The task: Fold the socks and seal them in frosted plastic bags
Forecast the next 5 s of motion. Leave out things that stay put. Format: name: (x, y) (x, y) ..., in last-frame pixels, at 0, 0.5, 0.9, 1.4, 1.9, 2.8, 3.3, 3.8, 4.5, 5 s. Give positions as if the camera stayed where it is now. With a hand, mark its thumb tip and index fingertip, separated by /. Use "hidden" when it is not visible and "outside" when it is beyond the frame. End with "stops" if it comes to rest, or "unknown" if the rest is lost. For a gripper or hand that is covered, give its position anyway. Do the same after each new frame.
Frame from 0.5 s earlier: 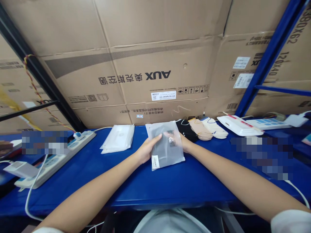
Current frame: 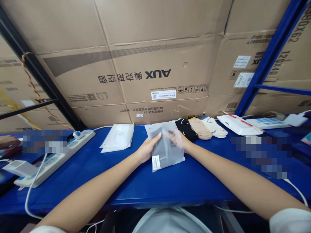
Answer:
frosted bag with gray socks: (165, 146) (164, 144) (163, 145) (164, 150) (165, 149) (164, 145) (164, 142) (163, 138) (161, 155) (166, 167)
left hand: (162, 134)/(165, 134) (166, 139)/(166, 134) (150, 127)/(146, 125) (170, 150)/(171, 139) (170, 152)/(173, 139) (171, 156)/(171, 138) (172, 162)/(170, 135) (166, 149)/(168, 132) (155, 131)/(156, 138) (162, 138)/(159, 144)
right hand: (162, 134)/(160, 135) (163, 132)/(162, 136) (168, 132)/(172, 136) (155, 159)/(149, 149) (156, 154)/(151, 145) (158, 158)/(149, 149) (158, 154)/(150, 143) (157, 139)/(156, 140) (170, 122)/(164, 133) (160, 136)/(163, 138)

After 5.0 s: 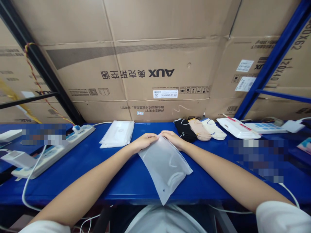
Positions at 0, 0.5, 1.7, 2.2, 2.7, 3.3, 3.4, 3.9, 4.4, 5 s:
frosted bag with gray socks: (164, 165) (154, 150) (156, 136) (157, 136) (157, 136) (130, 132) (128, 133) (122, 133) (118, 133) (116, 132)
stack of empty frosted bags: (118, 133) (118, 133) (121, 134) (141, 141) (150, 141) (154, 137) (153, 137) (149, 138) (148, 139) (144, 140)
left hand: (162, 137)/(158, 143) (149, 126)/(145, 133) (126, 128)/(118, 124) (144, 131)/(142, 129) unknown
right hand: (159, 135)/(162, 137) (159, 136)/(163, 138) (161, 133)/(159, 131) (162, 132)/(159, 130) (161, 130)/(159, 131) (165, 137)/(164, 132) (165, 137)/(163, 132) (161, 139)/(160, 139) (158, 143)/(156, 140) (156, 144)/(152, 140)

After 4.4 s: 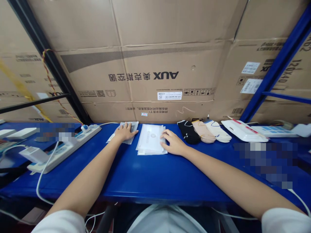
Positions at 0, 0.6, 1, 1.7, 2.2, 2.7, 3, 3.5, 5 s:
stack of empty frosted bags: (152, 139) (148, 140) (149, 138) (145, 134) (144, 134) (143, 135) (143, 135) (140, 134) (140, 134)
black socks: (189, 132) (189, 132) (186, 129) (172, 134) (172, 134) (172, 135) (172, 135) (173, 135) (178, 146)
left hand: (138, 130)/(130, 123) (141, 121)/(138, 117) (163, 157)/(166, 143) (157, 147)/(162, 140) (161, 147)/(163, 137) (161, 148)/(163, 137) (160, 147)/(159, 143) (157, 145)/(156, 142) (166, 141)/(164, 142)
right hand: (161, 144)/(160, 141) (160, 144)/(156, 140) (177, 130)/(180, 126) (168, 138)/(172, 136) (168, 136)/(171, 136) (167, 136)/(171, 136) (168, 135)/(171, 136) (168, 136)/(171, 136) (169, 142)/(173, 139)

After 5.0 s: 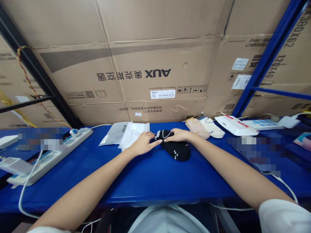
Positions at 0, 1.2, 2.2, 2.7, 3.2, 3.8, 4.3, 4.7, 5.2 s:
black socks: (173, 145) (161, 149) (163, 150) (164, 152) (161, 145) (164, 151) (162, 150) (157, 141) (164, 132)
frosted bag with printed logo: hidden hidden (141, 139) (153, 132) (157, 124) (160, 129) (158, 128) (155, 126) (161, 128)
left hand: (161, 141)/(159, 141) (154, 131)/(159, 128) (152, 141)/(149, 145) (149, 129)/(149, 134) (149, 126)/(139, 116) (159, 132)/(161, 129) (157, 130)/(159, 127) (150, 127)/(154, 129) (152, 133)/(154, 137)
right hand: (164, 141)/(169, 139) (158, 135)/(158, 139) (159, 135)/(157, 136) (155, 140)/(157, 143) (163, 127)/(162, 126) (160, 132)/(158, 124) (158, 134)/(157, 126) (157, 138)/(155, 143) (164, 129)/(164, 131)

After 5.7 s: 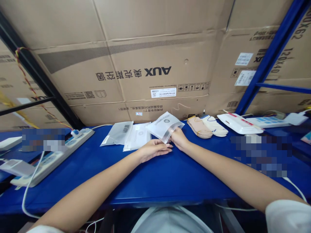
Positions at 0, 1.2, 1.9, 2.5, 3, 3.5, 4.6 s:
black socks: (165, 127) (162, 141) (162, 140) (162, 141) (168, 136) (164, 141) hidden
frosted bag with printed logo: (165, 126) (162, 140) (162, 139) (162, 140) (168, 136) (164, 140) (167, 137)
left hand: (168, 143)/(170, 143) (160, 132)/(159, 129) (160, 130)/(160, 129) (161, 132)/(160, 131) (156, 130)/(150, 120) (169, 160)/(167, 131) (166, 154)/(176, 139)
right hand: (164, 127)/(164, 127) (160, 140)/(155, 133) (160, 135)/(159, 132) (161, 132)/(159, 128) (176, 129)/(175, 132) (163, 144)/(158, 139) (161, 145)/(157, 141)

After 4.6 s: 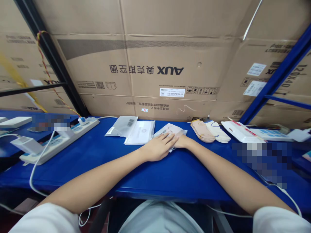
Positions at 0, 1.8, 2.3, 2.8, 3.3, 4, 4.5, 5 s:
black socks: hidden hidden (164, 132) (164, 134) (168, 157) (167, 163) (159, 150) (134, 114)
frosted bag with printed logo: (170, 135) (171, 130) (165, 130) (164, 131) (171, 158) (169, 163) (161, 150) (135, 111)
left hand: (168, 152)/(179, 139) (166, 139)/(175, 128) (156, 120)/(157, 123) (159, 124)/(157, 125) (166, 138)/(165, 140) (167, 134)/(166, 140) (157, 124)/(156, 130) (125, 97)/(127, 102)

